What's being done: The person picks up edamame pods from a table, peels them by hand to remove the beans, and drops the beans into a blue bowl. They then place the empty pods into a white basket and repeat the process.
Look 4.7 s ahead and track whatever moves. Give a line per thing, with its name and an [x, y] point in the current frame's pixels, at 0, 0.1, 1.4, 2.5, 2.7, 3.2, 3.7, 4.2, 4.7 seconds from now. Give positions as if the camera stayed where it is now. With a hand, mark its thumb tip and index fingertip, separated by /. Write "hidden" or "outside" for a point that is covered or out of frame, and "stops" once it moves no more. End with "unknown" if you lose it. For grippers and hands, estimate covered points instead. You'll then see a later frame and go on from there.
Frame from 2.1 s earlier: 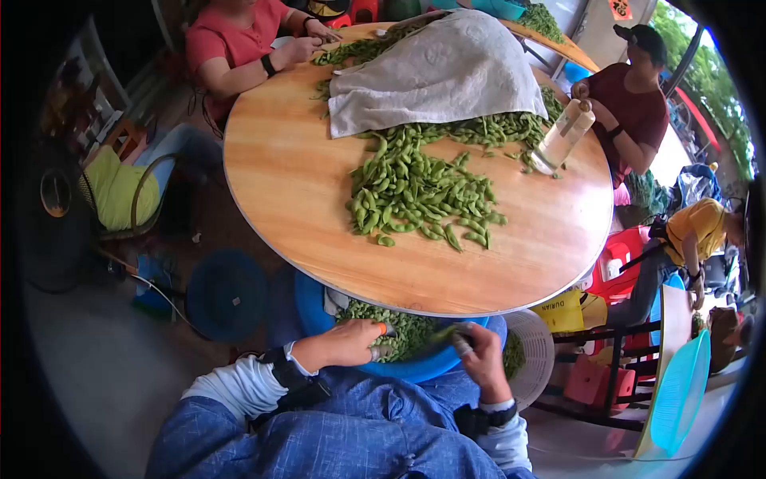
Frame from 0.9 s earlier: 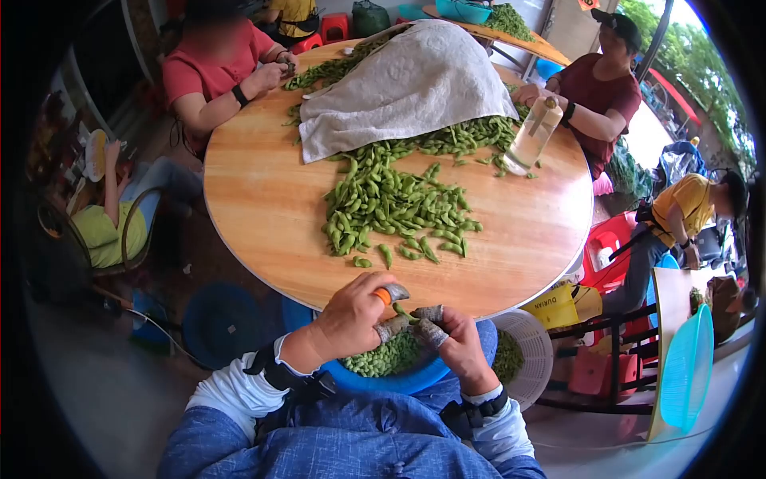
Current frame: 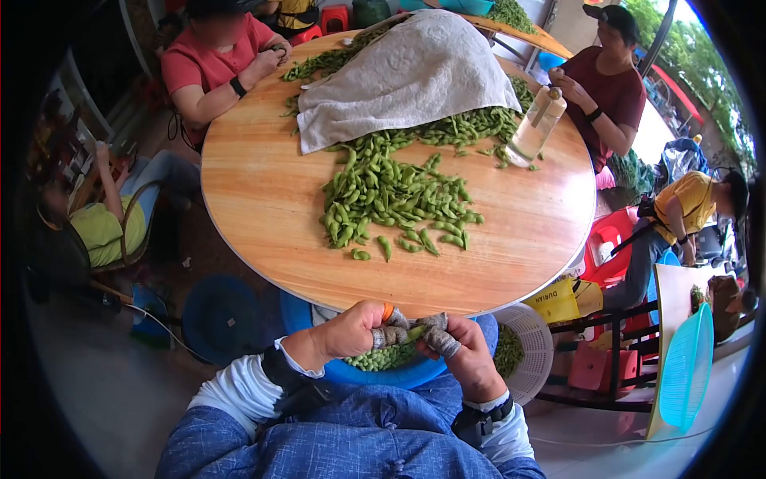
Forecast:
green edamame pod: [415, 332] [412, 334] [402, 322] [409, 318] [409, 318] [401, 320] [397, 319] [392, 325] [400, 329]
left hand: [404, 337]/[408, 338] [403, 335]/[406, 338] [398, 332]/[399, 322] [386, 335]/[398, 317] [380, 337]/[397, 317] [388, 327]/[396, 324] [388, 324]/[397, 326] [377, 332]/[390, 330] [390, 332]/[398, 329]
right hand: [431, 333]/[420, 330] [426, 336]/[418, 328] [409, 334]/[403, 324] [413, 326]/[406, 317] [414, 324]/[407, 320] [404, 337]/[398, 324] [407, 341]/[407, 326] [402, 339]/[400, 330] [412, 348]/[416, 341]

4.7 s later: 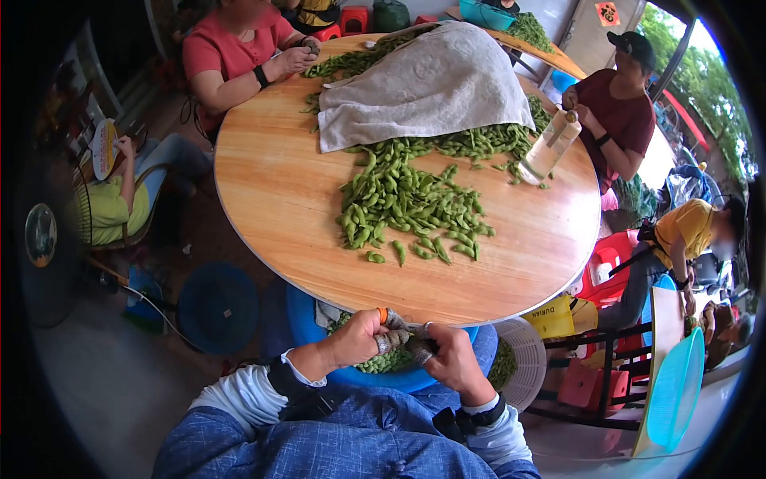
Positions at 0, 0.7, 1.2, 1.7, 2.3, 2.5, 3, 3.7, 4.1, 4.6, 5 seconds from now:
green edamame pod: [410, 333] [419, 357] hidden hidden hidden hidden hidden hidden hidden hidden hidden
green edamame pod: [399, 251] [399, 251] [406, 281] [416, 316] [416, 338] [418, 339] [419, 329] [409, 337] [408, 338] [402, 342] [399, 343]
left hand: [402, 335]/[409, 333] [392, 358]/[410, 355] [394, 255]/[403, 248] [409, 313]/[408, 319] [409, 333]/[407, 338] [413, 333]/[410, 338] [414, 338]/[415, 331] [404, 334]/[411, 338] [402, 347]/[409, 334] [391, 347]/[403, 346] [389, 342]/[400, 342]
right hand: [421, 352]/[425, 345] [436, 362]/[435, 353] [512, 361]/[514, 358] [434, 332]/[425, 321] [429, 344]/[420, 335] [433, 344]/[425, 338] [425, 339]/[420, 328] [422, 346]/[413, 331] [418, 351]/[411, 339] [410, 356]/[407, 351] [410, 358]/[406, 351]

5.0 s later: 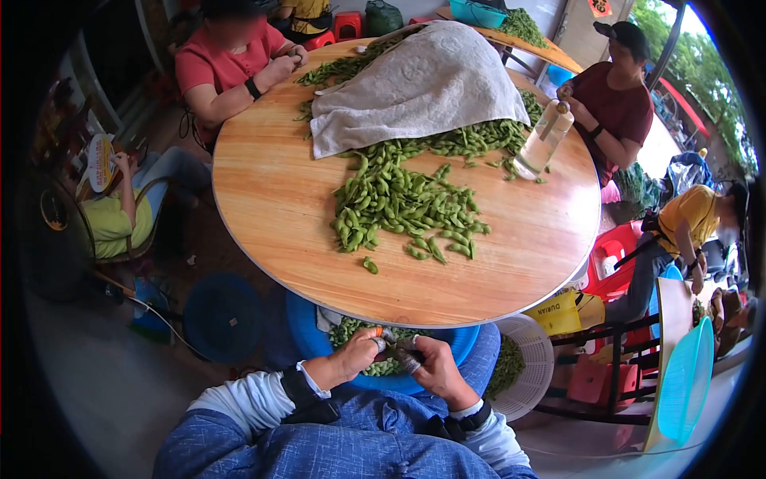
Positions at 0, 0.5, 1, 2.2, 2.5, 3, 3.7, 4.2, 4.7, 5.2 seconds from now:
green edamame pod: [415, 251] [415, 251] [421, 286] [419, 341] [417, 341] [422, 335] [412, 329] [401, 331] [403, 334] [456, 333]
left hand: [386, 344]/[398, 344] [409, 307]/[419, 292] [418, 290]/[416, 287] [412, 344]/[411, 343] [410, 348]/[409, 344] [396, 349]/[409, 327] [399, 329]/[413, 329] [396, 341]/[403, 330] [396, 341]/[401, 330] [393, 365]/[398, 355]
right hand: [406, 359]/[402, 352] [528, 358]/[530, 349] [461, 341]/[457, 330] [430, 349]/[424, 340] [425, 348]/[417, 337] [428, 342]/[421, 332] [421, 342]/[415, 328] [412, 336]/[409, 329] [409, 337]/[404, 328] [468, 336]/[465, 327]

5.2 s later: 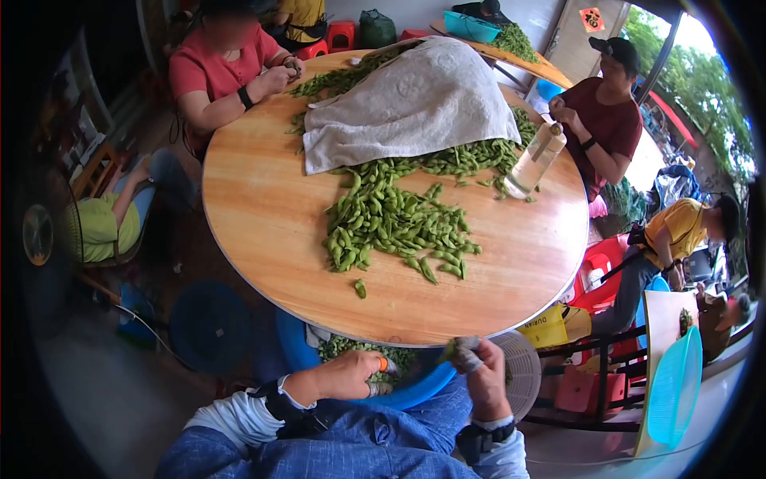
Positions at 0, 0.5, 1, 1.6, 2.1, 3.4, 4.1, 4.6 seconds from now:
green edamame pod: hidden hidden [403, 337] [405, 354] [401, 356] [400, 354] [423, 370] hidden
left hand: [386, 383]/[391, 373] [408, 266]/[413, 261] [400, 333]/[406, 321] [399, 351]/[404, 338] [402, 358]/[407, 338] [392, 361]/[400, 340] [380, 379]/[390, 368] [420, 270]/[425, 261]
right hand: [460, 355]/[457, 347] [502, 369]/[503, 362] [424, 350]/[417, 338] [414, 357]/[405, 354] [408, 357]/[402, 354] [407, 362]/[400, 355] [434, 376]/[433, 371] [503, 370]/[502, 363]

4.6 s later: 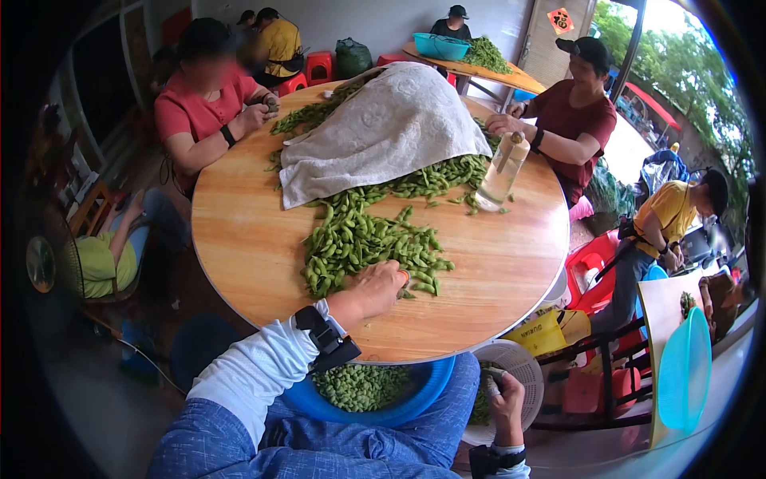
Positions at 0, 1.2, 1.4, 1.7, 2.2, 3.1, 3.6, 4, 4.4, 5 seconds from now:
green edamame pod: [406, 292] [401, 356] [399, 358] [396, 351] [398, 354] [384, 373] [380, 378] [402, 385] hidden hidden
left hand: [392, 290]/[397, 281] [393, 362]/[397, 344] [394, 366]/[400, 356] [389, 369]/[391, 352] [372, 376]/[385, 357] [378, 378]/[383, 367] [375, 393]/[377, 381] [355, 390]/[361, 382] [351, 386]/[347, 382] [285, 360]/[292, 353]
right hand: [486, 380]/[485, 373] [404, 372]/[398, 365] [400, 372]/[394, 365] [396, 363]/[390, 359] [401, 364]/[393, 364] [387, 383]/[386, 378] [385, 389]/[380, 386] [409, 395]/[405, 386] [465, 366]/[466, 360] [493, 319]/[492, 311]

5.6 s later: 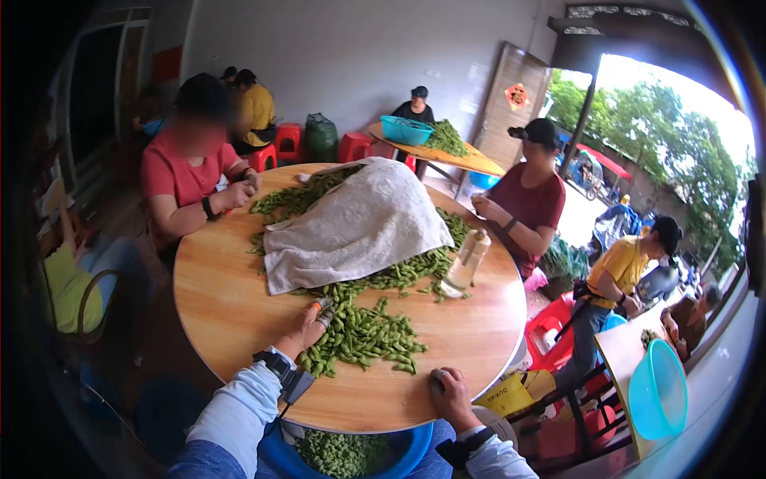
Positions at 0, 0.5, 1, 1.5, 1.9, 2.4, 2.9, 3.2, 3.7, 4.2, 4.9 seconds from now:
green edamame pod: hidden hidden hidden hidden hidden hidden [387, 411] [385, 426] [376, 434] [376, 431] [382, 438]
left hand: [328, 312]/[327, 304] [382, 377]/[379, 358] outside [352, 301]/[348, 295] [345, 313]/[333, 309] [318, 288]/[322, 279] [386, 425]/[385, 413] [360, 441]/[368, 425] [349, 446]/[359, 432] [358, 425]/[370, 425] [379, 452]/[382, 431]
right hand: [434, 381]/[435, 374] [437, 380]/[437, 372] [436, 380]/[436, 372] [435, 382]/[438, 374] [438, 382]/[440, 372] [438, 383]/[440, 371] [399, 419]/[387, 411] [403, 429]/[389, 423] [389, 434]/[378, 428] [391, 436]/[380, 426] [391, 441]/[382, 435]

